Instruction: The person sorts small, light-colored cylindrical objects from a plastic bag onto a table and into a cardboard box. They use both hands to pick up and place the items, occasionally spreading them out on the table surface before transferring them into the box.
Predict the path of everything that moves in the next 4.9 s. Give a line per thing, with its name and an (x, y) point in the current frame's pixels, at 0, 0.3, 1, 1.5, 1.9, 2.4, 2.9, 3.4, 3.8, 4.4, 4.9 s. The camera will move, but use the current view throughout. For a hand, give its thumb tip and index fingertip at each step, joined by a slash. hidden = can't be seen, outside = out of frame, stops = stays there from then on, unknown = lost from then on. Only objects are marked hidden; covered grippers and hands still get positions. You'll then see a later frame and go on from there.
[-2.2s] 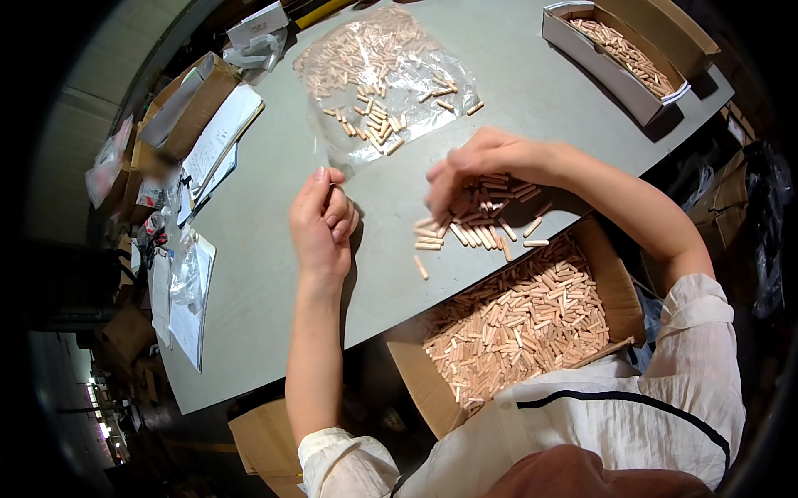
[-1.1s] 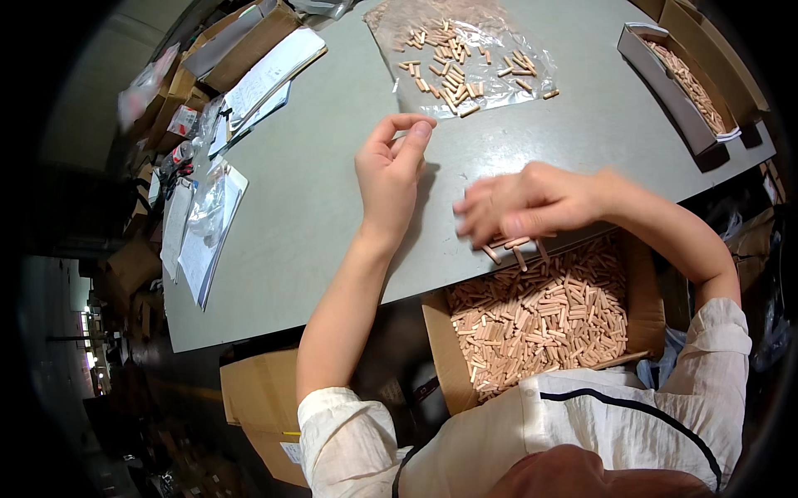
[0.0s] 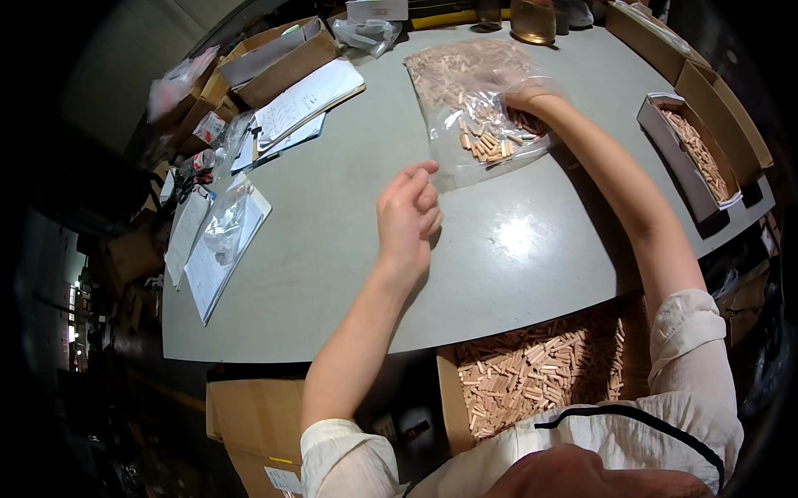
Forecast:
bunch of wooden dowels: (509, 131) (489, 146) (534, 213) (542, 224) (541, 224) (541, 224) (541, 224) (543, 222) (535, 223) (533, 231) (532, 230)
left hand: (421, 171)/(434, 169) (424, 176)/(435, 175) (491, 238)/(489, 218) (479, 221)/(481, 209) (478, 217)/(478, 207) (498, 227)/(490, 231) (418, 185)/(424, 204) (427, 185)/(445, 185) (445, 193)/(458, 189) (469, 202)/(476, 201) (480, 208)/(484, 207)
right hand: (489, 84)/(477, 74) (479, 133)/(463, 130) (533, 273)/(517, 219) (512, 195)/(503, 164) (500, 173)/(505, 161) (505, 210)/(502, 215) (625, 171)/(614, 147) (582, 219)/(563, 184) (548, 252)/(535, 216) (538, 208)/(536, 200) (516, 209)/(519, 205)

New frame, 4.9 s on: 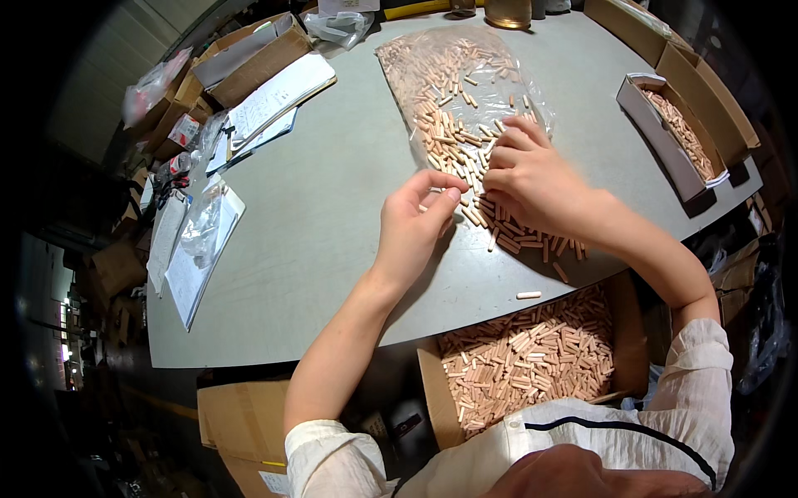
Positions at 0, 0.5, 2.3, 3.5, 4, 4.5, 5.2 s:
bunch of wooden dowels: (516, 214) (520, 215) (520, 214) (531, 222) stops
left hand: (460, 193)/(465, 191) (437, 173)/(448, 212) (447, 195)/(454, 190) (405, 167)/(416, 169) (411, 172)/(421, 168) outside/(655, 423) (487, 478)/outside
right hand: (499, 193)/(502, 188) (468, 188)/(463, 180) (551, 246)/(523, 210) (603, 223)/(579, 196) (608, 217)/(590, 203) (612, 202)/(598, 186) (585, 191)/(572, 156)

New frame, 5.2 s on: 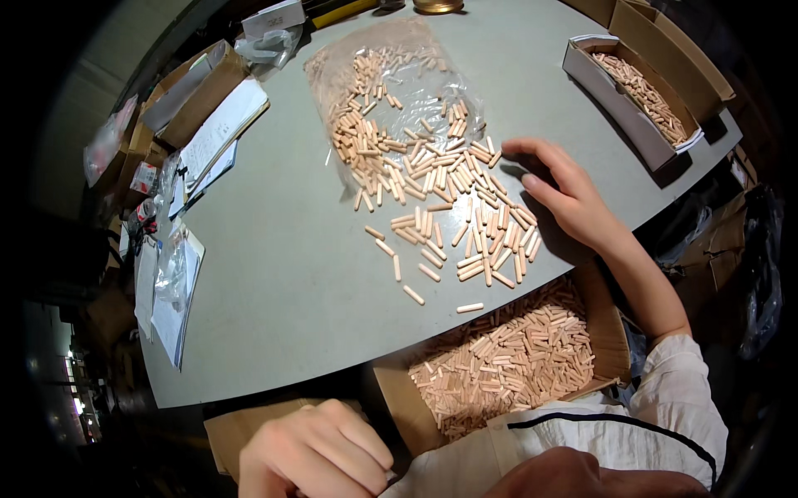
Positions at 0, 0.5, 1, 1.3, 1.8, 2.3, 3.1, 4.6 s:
bunch of wooden dowels: (471, 222) (466, 233) (478, 231) (480, 229) (474, 234) (474, 234) (468, 235) (472, 246)
left hand: outside (341, 482)/outside (319, 176)/(330, 159) (313, 172)/(323, 156) (315, 170)/(327, 156) (315, 168)/(328, 158) (374, 179)/(389, 174) (320, 174)/(323, 198)
right hand: (531, 179)/(513, 141) (506, 170)/(481, 177) (580, 213)/(543, 188) (578, 223)/(539, 201) (556, 202)/(528, 181) (560, 204)/(531, 179) (511, 217)/(511, 206) (552, 241)/(538, 237)

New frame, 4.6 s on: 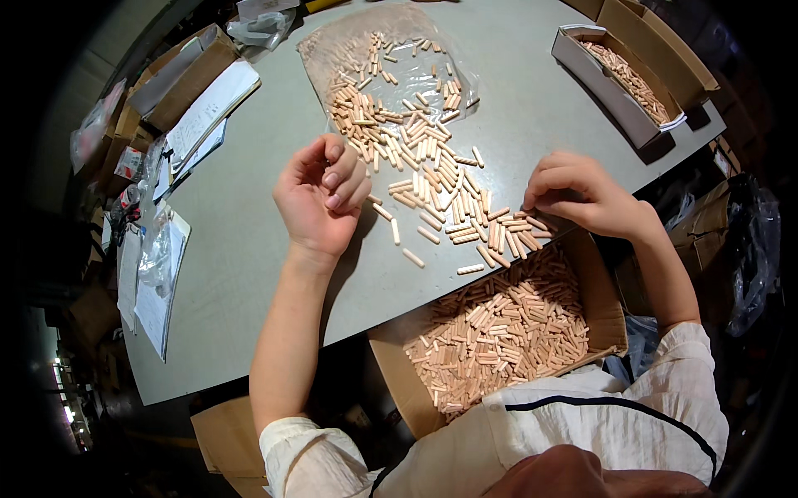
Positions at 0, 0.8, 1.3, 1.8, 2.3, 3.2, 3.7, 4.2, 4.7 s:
bunch of wooden dowels: (469, 212) (454, 202) (454, 209) (463, 205) (435, 202) (424, 188) (462, 207) (462, 207) (456, 206)
left hand: (321, 137)/(324, 160) (303, 144)/(307, 157) (312, 144)/(315, 163) (303, 144)/(308, 159) (305, 143)/(309, 161) (318, 133)/(328, 157) (352, 139)/(367, 172) (300, 125)/(315, 171) (364, 155)/(350, 173)
right hand: (546, 208)/(533, 204) (522, 219)/(498, 175) (541, 282)/(505, 194) (541, 176)/(488, 193) (515, 253)/(457, 214) (464, 246)/(430, 161) (552, 146)/(518, 149) (537, 155)/(514, 168) (497, 170)/(478, 141)

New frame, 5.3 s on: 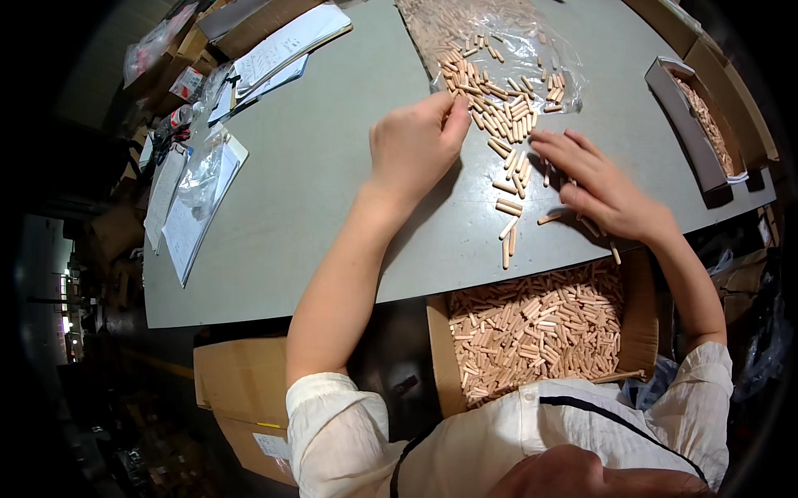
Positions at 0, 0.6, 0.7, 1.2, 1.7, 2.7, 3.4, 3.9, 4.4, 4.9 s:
clear plastic bag of wooden dowels: (491, 52) (491, 52) (491, 52) (491, 52) (491, 52) (485, 41) (515, 49) (515, 49) (515, 49) (506, 45)
bunch of wooden dowels: (530, 197) (497, 243) (496, 242) hidden hidden hidden hidden hidden hidden hidden
bunch of wooden dowels: hidden hidden hidden hidden hidden (487, 100) (533, 153) (535, 144) (539, 143) (545, 151)
left hand: (465, 104)/(446, 125) (477, 117)/(456, 134) (480, 112)/(459, 131) (440, 95)/(420, 123) (450, 95)/(415, 131) (459, 111)/(439, 130) (486, 162)/(466, 175) (388, 128)/(373, 135) (496, 187)/(482, 191) (443, 72)/(456, 93)
right hand: (560, 194)/(539, 145) (580, 350)/(550, 275) (533, 360)/(505, 282) (491, 236)/(486, 147) (571, 359)/(534, 301) (431, 66)/(424, 55) (543, 148)/(519, 115) (543, 306)/(518, 224) (555, 278)/(545, 194) (566, 302)/(577, 208)

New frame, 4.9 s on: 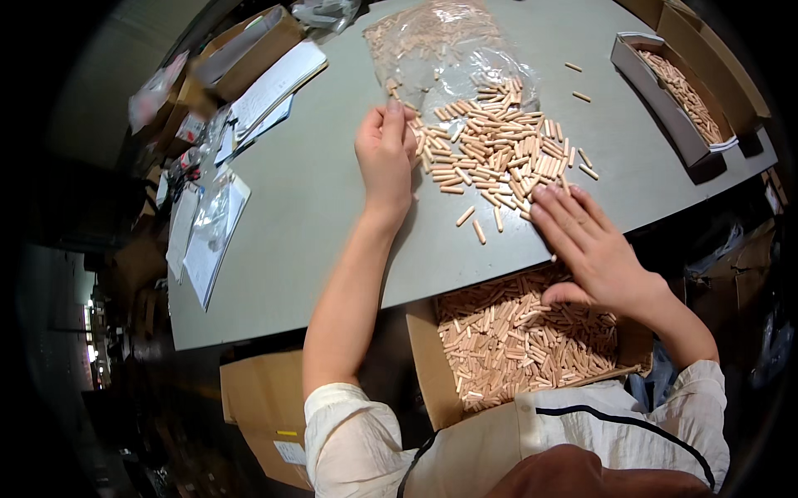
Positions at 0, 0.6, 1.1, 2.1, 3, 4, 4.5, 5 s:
left hand: (395, 101)/(411, 117) (373, 112)/(394, 126) (371, 116)/(391, 123) (408, 121)/(426, 138) (394, 125)/(407, 144) (379, 116)/(374, 154) stops
right hand: (542, 300)/(542, 206) (593, 174)/(580, 132) (640, 159)/(596, 154) (560, 184)/(563, 177) (549, 261)/(531, 215) (626, 211)/(598, 175) (622, 238)/(585, 218) (591, 223)/(567, 200)

